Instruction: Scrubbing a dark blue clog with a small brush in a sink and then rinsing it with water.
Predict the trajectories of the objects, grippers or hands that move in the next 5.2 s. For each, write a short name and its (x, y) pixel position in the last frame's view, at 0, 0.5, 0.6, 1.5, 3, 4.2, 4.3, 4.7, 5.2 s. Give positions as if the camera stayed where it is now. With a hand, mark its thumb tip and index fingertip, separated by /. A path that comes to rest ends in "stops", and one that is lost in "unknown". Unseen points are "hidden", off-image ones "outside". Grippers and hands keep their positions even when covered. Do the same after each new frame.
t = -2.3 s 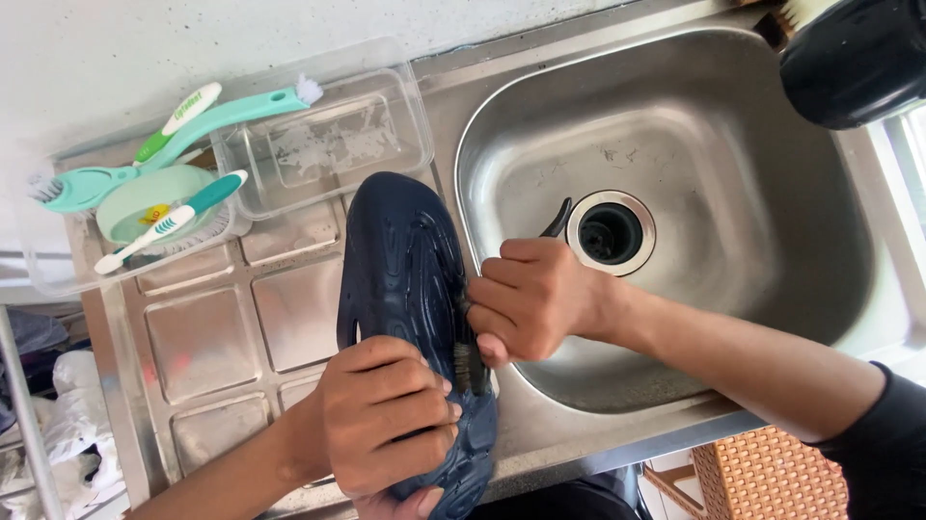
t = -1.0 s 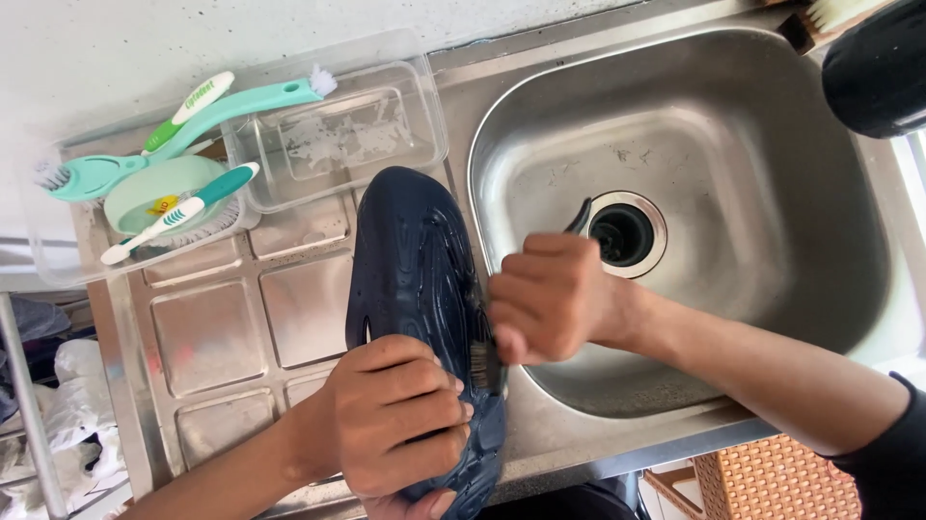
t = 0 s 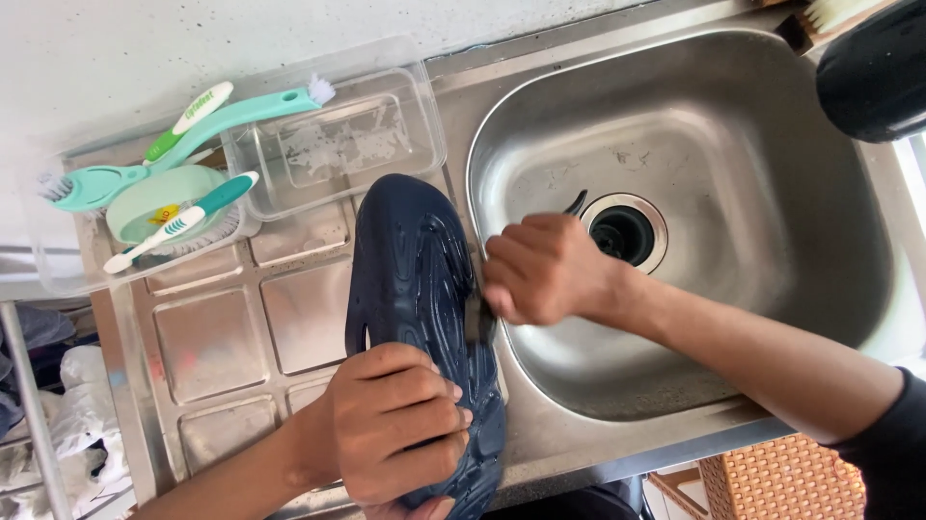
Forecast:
small black scrub brush: (524, 267) (518, 280) (530, 258) (532, 254) (530, 272) (520, 286) (524, 272) (522, 282) (520, 279)
right hand: (490, 283)/(514, 283) (492, 305)/(513, 305) (502, 265)/(534, 279) (504, 260)/(533, 277) (492, 294)/(519, 298) (486, 321)/(509, 314) (485, 295)/(515, 296) (489, 329)/(511, 312) (477, 306)/(508, 306)

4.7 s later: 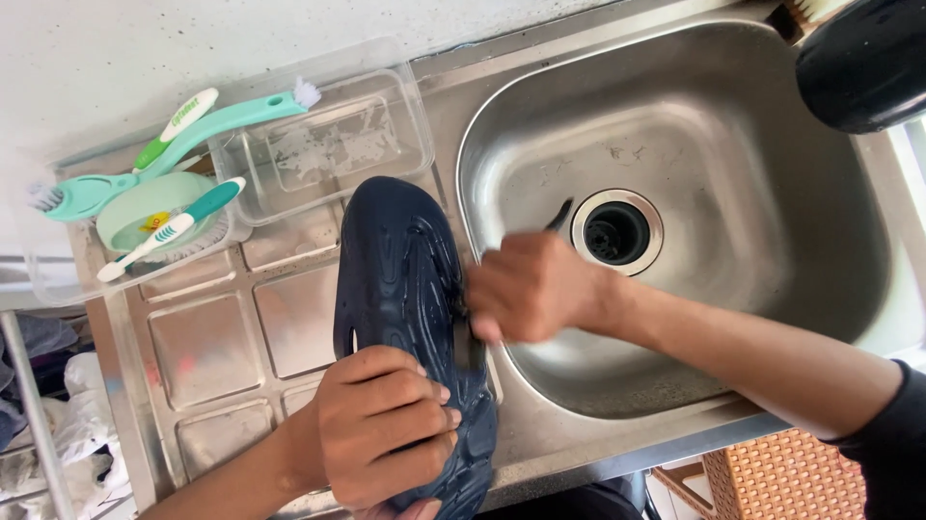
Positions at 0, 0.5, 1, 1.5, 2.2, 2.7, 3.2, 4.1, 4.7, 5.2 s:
small black scrub brush: (512, 283) (511, 280) (515, 265) (514, 259) (513, 309) (519, 251) (509, 315) (506, 328) (528, 249) (510, 322)
right hand: (479, 331)/(503, 313) (468, 308)/(500, 306) (469, 309)/(502, 290) (465, 287)/(503, 284) (473, 365)/(506, 343) (469, 263)/(504, 272) (466, 354)/(508, 353) (472, 372)/(506, 365) (488, 257)/(527, 273) (476, 360)/(513, 353)

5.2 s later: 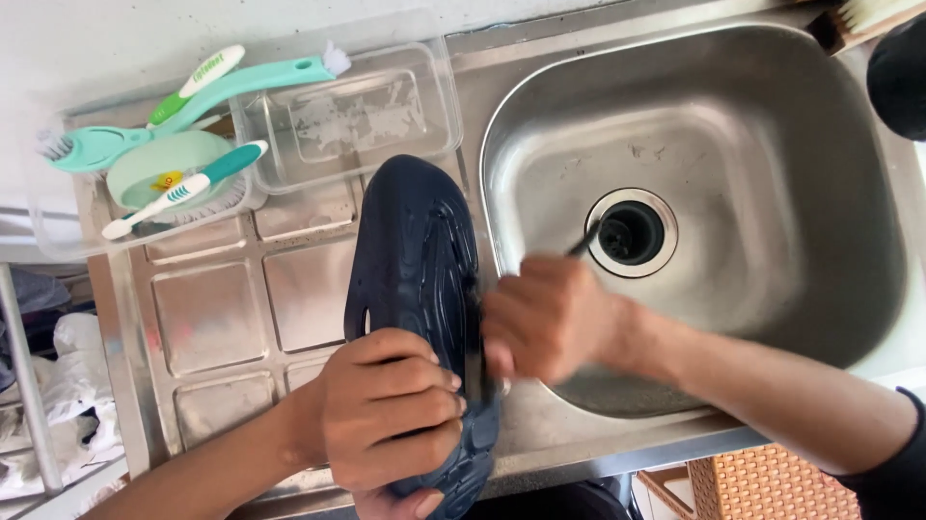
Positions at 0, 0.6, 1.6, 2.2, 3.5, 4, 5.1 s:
small black scrub brush: (527, 312) (522, 334) (522, 303) (531, 295) (555, 265) (543, 250) (527, 230)
right hand: (492, 348)/(526, 345) (482, 381)/(520, 370) (488, 347)/(520, 337) (478, 353)/(523, 336) (488, 265)/(536, 306) (454, 265)/(509, 284) (459, 249)/(505, 278)

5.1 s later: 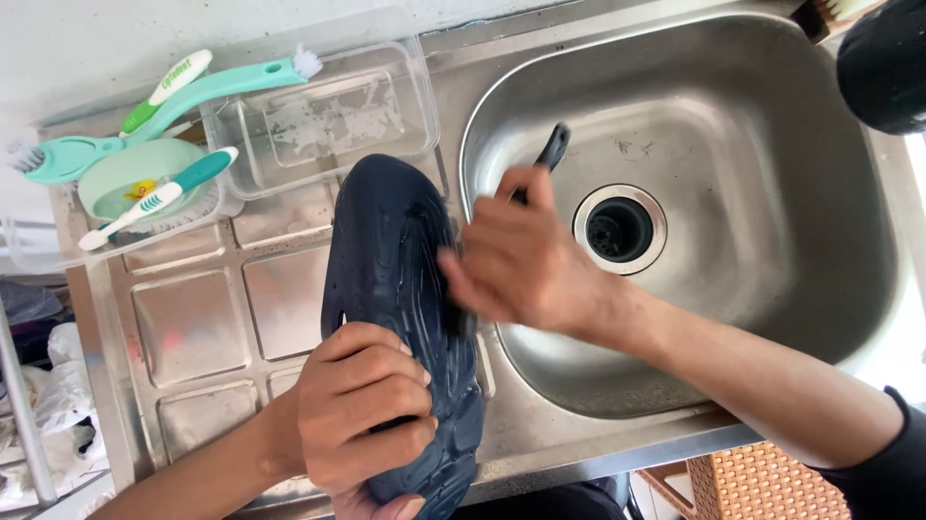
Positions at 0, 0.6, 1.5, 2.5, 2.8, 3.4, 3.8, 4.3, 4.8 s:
small black scrub brush: (506, 231) (513, 240) (523, 244) (517, 246) (522, 254) (531, 245) (513, 306) (512, 285) (512, 269)
right hand: (437, 252)/(486, 281) (440, 280)/(493, 303) (449, 255)/(492, 287) (456, 257)/(500, 270) (458, 260)/(507, 289) (460, 266)/(503, 285) (452, 355)/(510, 351) (451, 337)/(510, 341) (454, 292)/(493, 305)

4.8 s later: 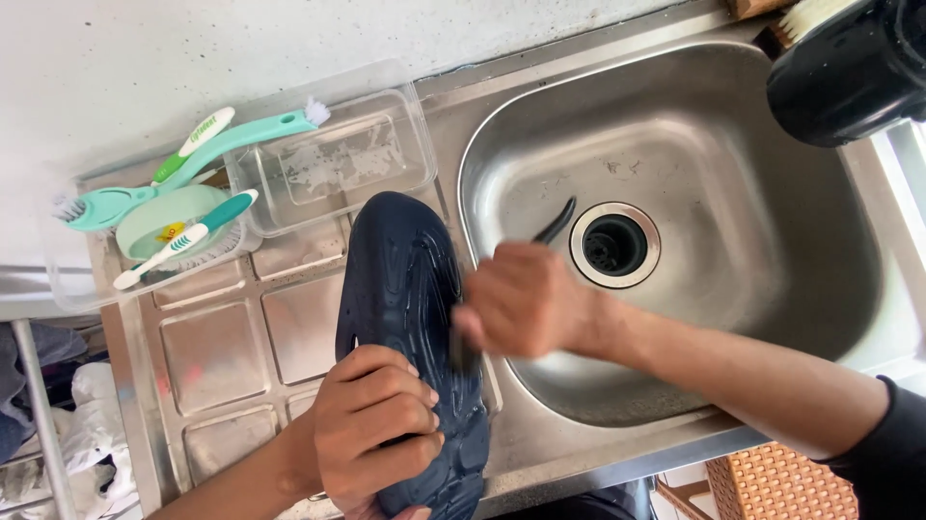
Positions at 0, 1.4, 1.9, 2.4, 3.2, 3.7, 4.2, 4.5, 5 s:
small black scrub brush: (511, 286) (509, 283) (502, 272) (483, 303) (487, 288) (491, 274) (493, 266) (496, 263) (497, 256)
right hand: (459, 310)/(495, 321) (439, 318)/(488, 323) (442, 284)/(493, 298) (436, 317)/(478, 335) (442, 326)/(473, 328) (432, 304)/(473, 318) (434, 306)/(476, 303) (426, 299)/(474, 304) (422, 305)/(474, 306)

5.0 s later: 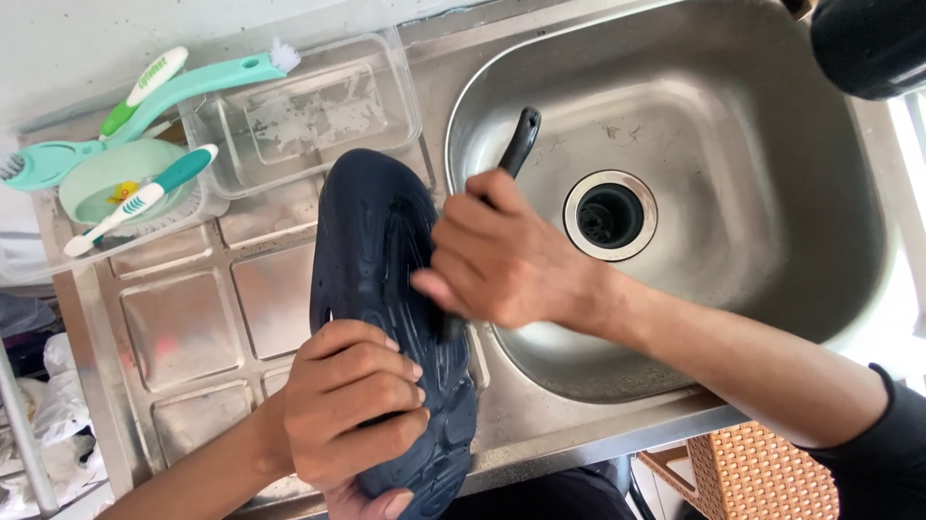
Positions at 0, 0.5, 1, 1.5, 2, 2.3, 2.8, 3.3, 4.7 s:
small black scrub brush: (488, 224) (500, 232) (499, 241) (491, 238) (500, 217) (496, 234) (512, 225) (488, 248) (502, 243)
left hand: (408, 496)/(416, 421) (404, 494)/(413, 422) (408, 496)/(415, 421) (404, 492)/(415, 423) (406, 496)/(417, 419) (409, 497)/(418, 421) (410, 489)/(416, 419) (415, 421)/(418, 422) (406, 495)/(418, 416)
right hand: (405, 276)/(462, 278) (409, 296)/(469, 288) (403, 308)/(466, 302) (407, 296)/(465, 290) (417, 259)/(471, 263) (403, 275)/(465, 285) (425, 251)/(477, 263) (415, 327)/(459, 304) (409, 309)/(471, 291)

